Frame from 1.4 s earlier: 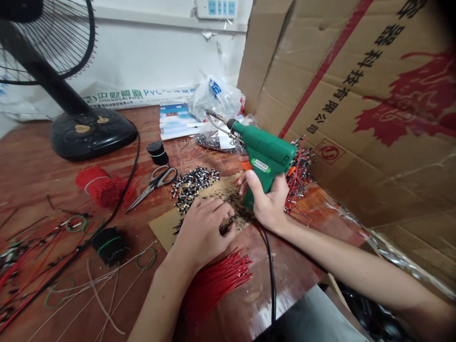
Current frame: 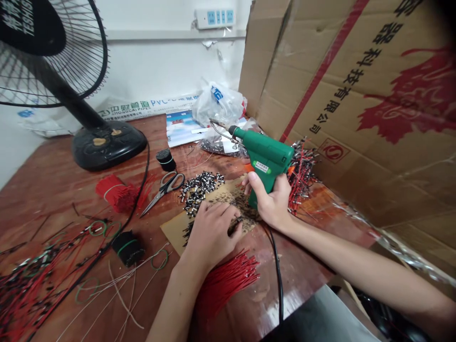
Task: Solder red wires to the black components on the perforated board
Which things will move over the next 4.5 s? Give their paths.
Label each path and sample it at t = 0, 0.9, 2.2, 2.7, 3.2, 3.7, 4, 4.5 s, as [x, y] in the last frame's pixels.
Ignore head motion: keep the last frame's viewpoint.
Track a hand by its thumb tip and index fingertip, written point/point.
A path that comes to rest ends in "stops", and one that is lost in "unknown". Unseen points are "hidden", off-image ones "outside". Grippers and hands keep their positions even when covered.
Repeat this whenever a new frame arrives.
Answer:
green soldering gun: [266, 158] [263, 157] [260, 160] [244, 160] [235, 168] [236, 181] [234, 185] [227, 198]
left hand: [239, 221]/[237, 219] [237, 221]/[234, 221] [212, 227]/[209, 230] [218, 206]/[219, 201] [219, 202]/[221, 198] [217, 194]/[220, 197] [226, 199]/[226, 222] [224, 203]/[229, 228]
right hand: [251, 177]/[248, 177] [250, 179]/[249, 176] [247, 179]/[247, 177] [236, 179]/[235, 171] [226, 193]/[228, 181] [230, 203]/[220, 196] [234, 215]/[212, 197] [230, 233]/[201, 221]

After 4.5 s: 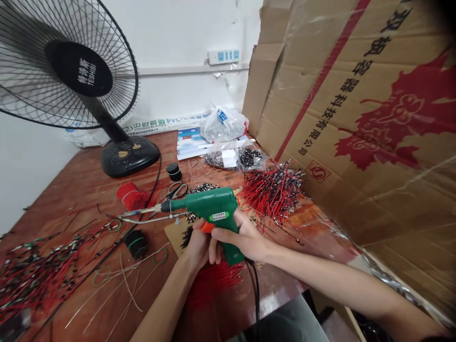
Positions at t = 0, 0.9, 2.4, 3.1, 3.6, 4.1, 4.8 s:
green soldering gun: [217, 208] [242, 179] [293, 230] [299, 237] [298, 236] [297, 242] [302, 245]
left hand: [217, 212]/[220, 234] [227, 227]/[225, 225] [227, 238]/[224, 242] [225, 233]/[224, 234] stops
right hand: [214, 234]/[196, 225] [235, 192]/[227, 186] [290, 251]/[276, 233] [291, 259]/[285, 242] [290, 257]/[284, 241] [289, 265]/[286, 256] [294, 269]/[287, 254]

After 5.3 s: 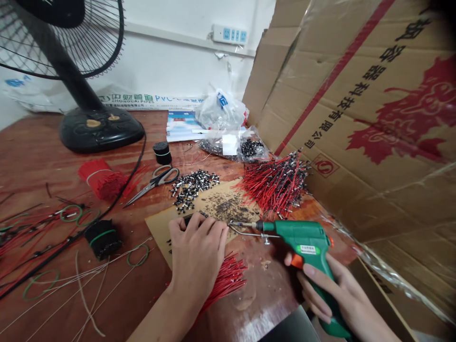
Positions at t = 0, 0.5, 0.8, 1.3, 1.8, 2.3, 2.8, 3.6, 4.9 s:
green soldering gun: [306, 242] [306, 242] [306, 243] [306, 242] [310, 244] [313, 245] [314, 243] [317, 243] [320, 244]
left hand: [222, 225]/[222, 232] [222, 226]/[223, 232] [221, 226]/[223, 233] [221, 227]/[223, 233] [219, 227]/[222, 235] [225, 227]/[222, 234] [221, 229]/[224, 233] [229, 226]/[227, 227] [220, 260]/[215, 266]
right hand: [304, 269]/[291, 263] [304, 269]/[294, 266] [303, 269]/[293, 267] [301, 269]/[294, 269] [305, 271]/[291, 257] [306, 271]/[293, 260] [306, 268]/[291, 253] [308, 267]/[291, 246] [311, 269]/[296, 245]

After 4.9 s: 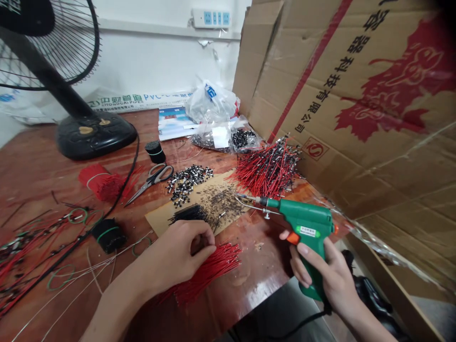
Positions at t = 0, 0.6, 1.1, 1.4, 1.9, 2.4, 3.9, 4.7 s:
green soldering gun: [308, 224] [303, 224] [303, 224] [304, 223] [304, 224] [296, 225] [292, 224] [292, 224]
left hand: [213, 246]/[210, 251] [215, 219]/[213, 216] [214, 221]/[213, 221] [214, 221]/[212, 223] [213, 221]/[210, 227] [212, 221]/[211, 227] [213, 221]/[213, 224] [212, 222]/[214, 225]
right hand: [299, 246]/[287, 227] [295, 245]/[283, 231] [294, 243]/[285, 228] [294, 243]/[285, 232] [295, 244]/[285, 229] [289, 247]/[278, 235] [291, 247]/[280, 243] [290, 247]/[285, 246]

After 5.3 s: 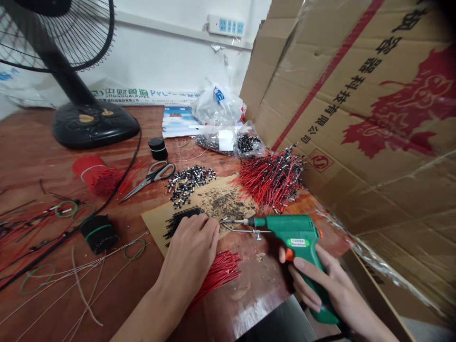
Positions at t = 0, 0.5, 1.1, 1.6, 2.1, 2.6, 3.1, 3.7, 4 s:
green soldering gun: [296, 235] [295, 234] [296, 235] [297, 235] [296, 235] [297, 235] [297, 235] [299, 234] [307, 234]
right hand: [295, 261]/[286, 259] [295, 261]/[287, 261] [294, 262]/[287, 260] [296, 261]/[286, 257] [296, 262]/[283, 252] [295, 262]/[287, 260] [295, 260]/[288, 260] [297, 261]/[287, 258] [302, 259]/[284, 240]

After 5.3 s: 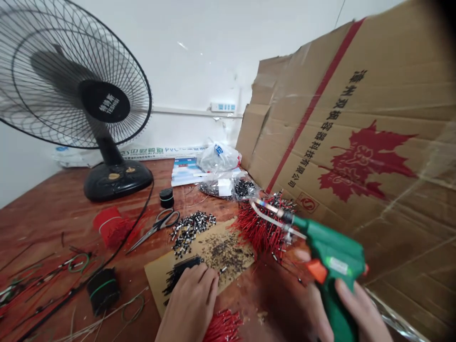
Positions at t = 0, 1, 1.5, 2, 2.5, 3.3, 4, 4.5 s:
green soldering gun: [336, 256] [341, 187] [349, 188] [335, 190] [328, 190] [264, 222] [246, 223] [244, 222]
small black and silver component with wire: [223, 270] [256, 218] [269, 196] hidden hidden hidden hidden hidden
left hand: [208, 278]/[216, 284] [227, 258]/[224, 258] [266, 200]/[265, 201] [269, 203]/[270, 202] [217, 221]/[217, 215] [198, 234]/[194, 226] [190, 243]/[189, 245] [189, 251]/[194, 252]
right hand: [337, 266]/[302, 243] [331, 192]/[320, 185] [336, 193]/[325, 184] [321, 196]/[313, 184] [313, 199]/[303, 187] [247, 242]/[237, 244] [235, 241]/[229, 247] [234, 240]/[229, 248]

